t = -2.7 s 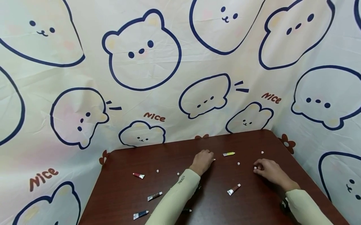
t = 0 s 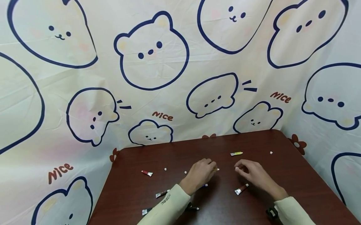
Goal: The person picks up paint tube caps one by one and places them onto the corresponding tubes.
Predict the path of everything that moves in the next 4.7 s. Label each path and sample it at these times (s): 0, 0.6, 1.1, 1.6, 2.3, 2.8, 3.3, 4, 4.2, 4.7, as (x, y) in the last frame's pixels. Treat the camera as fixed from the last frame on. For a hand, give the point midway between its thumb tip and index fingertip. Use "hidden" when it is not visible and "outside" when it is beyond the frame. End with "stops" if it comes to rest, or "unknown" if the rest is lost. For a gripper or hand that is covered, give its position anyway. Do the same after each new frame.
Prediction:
ochre paint tube: (217, 169) (218, 173) (219, 176) stops
small white cap: (237, 168) (231, 171) (228, 174) (224, 178) (223, 177) (223, 177) hidden hidden hidden (225, 176)
left hand: (212, 170) (214, 173) (215, 177) stops
right hand: (232, 169) (226, 172) (223, 175) (220, 178) stops

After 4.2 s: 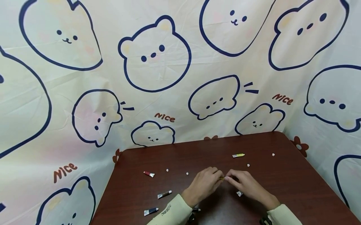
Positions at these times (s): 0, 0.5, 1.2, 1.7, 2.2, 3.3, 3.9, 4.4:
ochre paint tube: (222, 179) (221, 178) (223, 177) (224, 177) (225, 177) (211, 167) stops
small white cap: hidden (226, 178) (227, 176) (228, 176) (229, 176) (213, 167) (211, 168) (211, 170)
left hand: (219, 180) (219, 180) (220, 178) (221, 179) (223, 178) (207, 169) (205, 169) (205, 171)
right hand: (221, 179) (221, 179) (222, 178) (223, 178) (226, 177) (232, 175) (243, 170) (251, 165)

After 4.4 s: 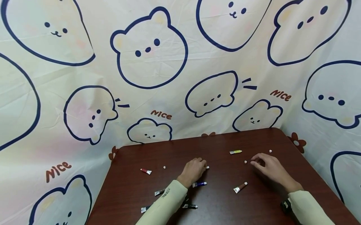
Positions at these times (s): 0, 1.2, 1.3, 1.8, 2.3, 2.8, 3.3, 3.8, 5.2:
reddish-brown paint tube: (241, 187) (241, 187) (241, 187) (241, 187) (241, 187) (243, 185) (243, 187) (244, 187) (236, 181)
small white cap: (270, 151) hidden hidden hidden hidden (270, 151) (270, 150) (269, 150) (263, 154)
left hand: (202, 168) (216, 173) (218, 173) (229, 183) (236, 188) (237, 189) (236, 188) (238, 188) (231, 181)
right hand: (248, 162) (257, 153) (258, 153) (261, 152) (264, 152) (266, 153) (266, 151) (266, 152) (258, 156)

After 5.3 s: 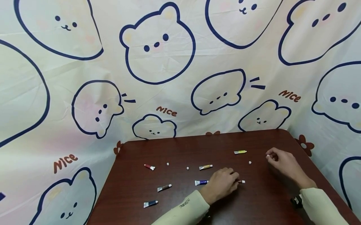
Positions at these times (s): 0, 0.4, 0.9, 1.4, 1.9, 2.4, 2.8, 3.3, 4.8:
reddish-brown paint tube: (240, 181) (238, 180) (235, 179) (232, 178) (229, 173) (227, 170) (226, 169) (225, 168) (226, 188)
small white cap: (268, 156) (265, 161) (260, 165) (250, 171) (242, 172) (234, 169) (232, 169) (230, 167) (228, 166)
left hand: (234, 181) (232, 180) (229, 179) (226, 177) (223, 172) (221, 170) (220, 170) (218, 168) (220, 188)
right hand: (263, 158) (260, 162) (255, 166) (245, 171) (237, 172) (230, 170) (228, 171) (225, 169) (224, 167)

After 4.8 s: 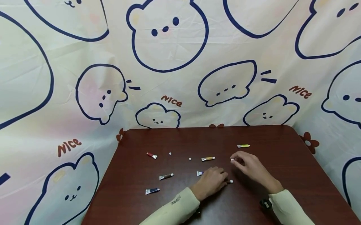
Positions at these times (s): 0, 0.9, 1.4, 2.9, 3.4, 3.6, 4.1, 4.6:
small white cap: (232, 160) (228, 161) (224, 161) (219, 161) (215, 161) (214, 160) (209, 162) (206, 161)
red paint tube: (152, 155) (152, 155) (152, 155) (151, 151) (155, 151) (157, 150) (168, 154) (183, 157)
left hand: (222, 181) (193, 163) (170, 157) (146, 153) (149, 153) (152, 152) (165, 156) (181, 160)
right hand: (227, 161) (224, 162) (220, 162) (215, 162) (211, 163) (210, 162) (206, 163) (203, 163)

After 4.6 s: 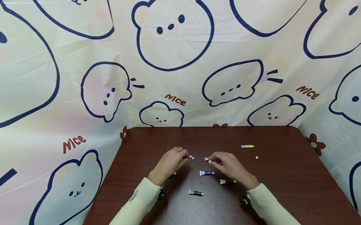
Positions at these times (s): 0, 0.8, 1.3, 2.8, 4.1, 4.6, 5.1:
small white cap: (210, 161) (204, 162) hidden hidden (180, 157) (170, 162) (168, 165)
red paint tube: (187, 157) (199, 163) (200, 163) (202, 163) (176, 158) (167, 163) (165, 166)
left hand: (184, 159) (196, 165) (198, 164) (200, 165) (173, 159) (163, 164) (162, 167)
right hand: (206, 163) (200, 163) (200, 163) (202, 164) (217, 163) (228, 162) (237, 162)

